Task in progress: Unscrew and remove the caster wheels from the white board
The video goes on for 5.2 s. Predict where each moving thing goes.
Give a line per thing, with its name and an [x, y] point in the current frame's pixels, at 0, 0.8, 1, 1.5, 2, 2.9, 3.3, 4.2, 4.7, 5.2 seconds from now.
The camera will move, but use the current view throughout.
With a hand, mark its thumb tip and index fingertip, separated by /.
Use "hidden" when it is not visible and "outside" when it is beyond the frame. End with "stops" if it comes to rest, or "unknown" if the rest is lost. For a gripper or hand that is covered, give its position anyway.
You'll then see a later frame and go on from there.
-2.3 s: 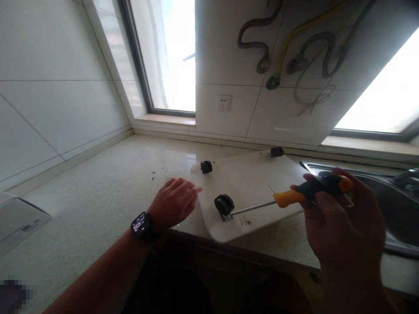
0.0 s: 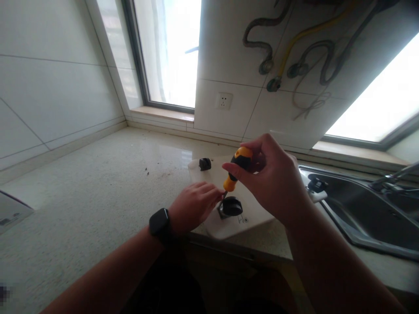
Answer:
left hand: [221, 200]/[223, 199] [227, 197]/[225, 198] [226, 197]/[222, 198] [226, 198]/[222, 197] [227, 199]/[222, 200] [228, 197]/[227, 194] [227, 196]/[223, 197] [228, 199]/[226, 202] [232, 200]/[221, 199] unknown
right hand: [223, 167]/[243, 155] [234, 175]/[230, 152] [232, 175]/[225, 153] [234, 175]/[227, 148] [233, 175]/[227, 158] [236, 174]/[227, 150] [228, 174]/[232, 147] [227, 172]/[224, 145] [227, 170]/[232, 149] [230, 160]/[231, 147]

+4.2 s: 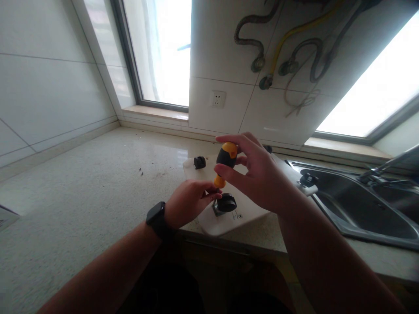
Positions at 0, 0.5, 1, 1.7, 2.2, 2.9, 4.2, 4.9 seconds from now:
orange and black screwdriver: [223, 171] [226, 170] [226, 169] [228, 165] [227, 166] [226, 163] stops
right hand: [217, 169]/[215, 142] [217, 167]/[222, 146] [220, 157]/[222, 144] [230, 160]/[219, 141] [229, 169]/[217, 145] [223, 164]/[221, 140] [218, 166]/[220, 137] [226, 165]/[224, 131]

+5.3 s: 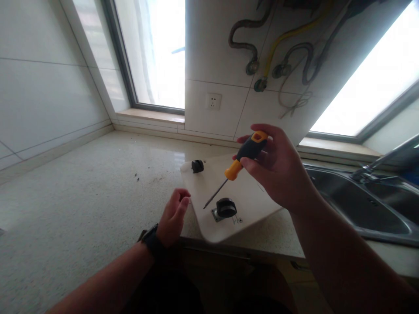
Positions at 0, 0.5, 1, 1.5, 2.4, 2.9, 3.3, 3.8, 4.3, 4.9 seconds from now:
orange and black screwdriver: [238, 164] [252, 160] [261, 174] [270, 180] [271, 182] [286, 184] [294, 197] [294, 198] [276, 185] [213, 155]
white board: [247, 190] [247, 190] [247, 190] [247, 190] [247, 190] [247, 190] [247, 190] [260, 191] [257, 189] [239, 182]
black caster wheel: [226, 208] [226, 208] [226, 208] [226, 208] [226, 208] [226, 208] [226, 208] [220, 206] [211, 205] [184, 186]
left hand: [188, 198]/[191, 201] [178, 187]/[178, 190] unknown
right hand: [241, 162]/[251, 131] [257, 157]/[272, 137] [266, 170]/[283, 152] [275, 178]/[296, 159] [276, 181]/[296, 161] [292, 182]/[314, 171] [303, 194]/[317, 189] [304, 193]/[320, 186] [283, 178]/[303, 164] [210, 154]/[222, 128]

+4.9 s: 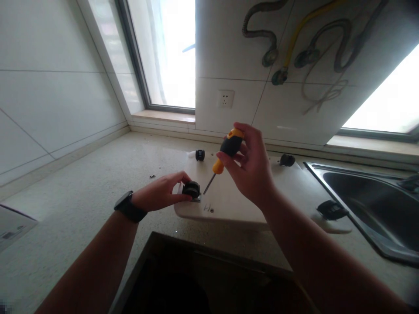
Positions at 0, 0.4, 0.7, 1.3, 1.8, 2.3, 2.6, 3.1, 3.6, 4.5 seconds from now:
orange and black screwdriver: [223, 159] [211, 158] [210, 157] [210, 160] [216, 158] [210, 152] stops
white board: [252, 192] [244, 188] [244, 188] [255, 193] [262, 196] stops
left hand: [192, 198]/[191, 187] [190, 198]/[192, 187] [188, 183]/[192, 176] [198, 178]/[201, 172] [204, 170]/[206, 170] [211, 174]/[218, 176] [212, 174]/[217, 178] [213, 177]/[215, 176] stops
right hand: [219, 157]/[233, 128] [207, 156]/[217, 130] [207, 156]/[214, 130] [196, 159]/[210, 136] [211, 156]/[218, 135] [200, 145]/[203, 141] [205, 149]/[205, 135] [213, 147]/[205, 138] [207, 141]/[208, 134] [215, 149]/[201, 140]

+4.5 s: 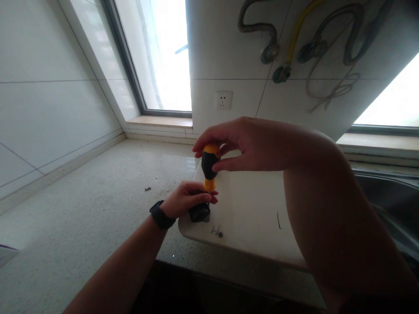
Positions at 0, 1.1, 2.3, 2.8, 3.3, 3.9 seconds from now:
left hand: [213, 198]/[216, 195] [215, 200]/[218, 193] [215, 201]/[218, 198] [218, 199]/[206, 198] [218, 200]/[215, 194] [215, 199]/[210, 201]
right hand: [212, 169]/[194, 156] [217, 169]/[194, 154] [220, 173]/[198, 150] [213, 166]/[203, 150] [213, 165]/[194, 143] [197, 166]/[199, 139]

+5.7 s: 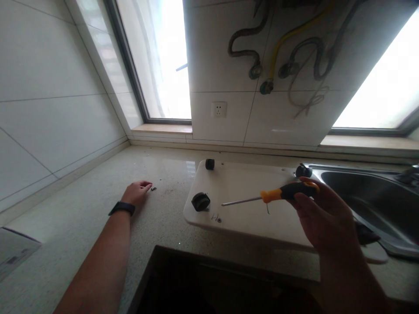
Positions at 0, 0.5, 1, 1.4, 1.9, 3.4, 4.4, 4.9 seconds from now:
orange and black screwdriver: [279, 194] [276, 197] [289, 199] [288, 198] [288, 198] [283, 199] [283, 199] [299, 198]
black caster wheel: [201, 202] [201, 202] [201, 202] [200, 202] [135, 172] hidden [131, 185] [131, 185]
left hand: [152, 185]/[151, 186] [154, 188]/[155, 186] [174, 180]/[180, 175] [206, 212]/[212, 199] [145, 174]/[140, 166] [146, 190]/[153, 185] [154, 188]/[156, 190] [155, 183]/[158, 181]
right hand: [295, 194]/[303, 179] [292, 197]/[301, 184] [309, 195]/[311, 190] [307, 193]/[310, 190] [308, 193]/[311, 189] [301, 194]/[306, 190] [302, 196]/[307, 190] [325, 199]/[334, 193]

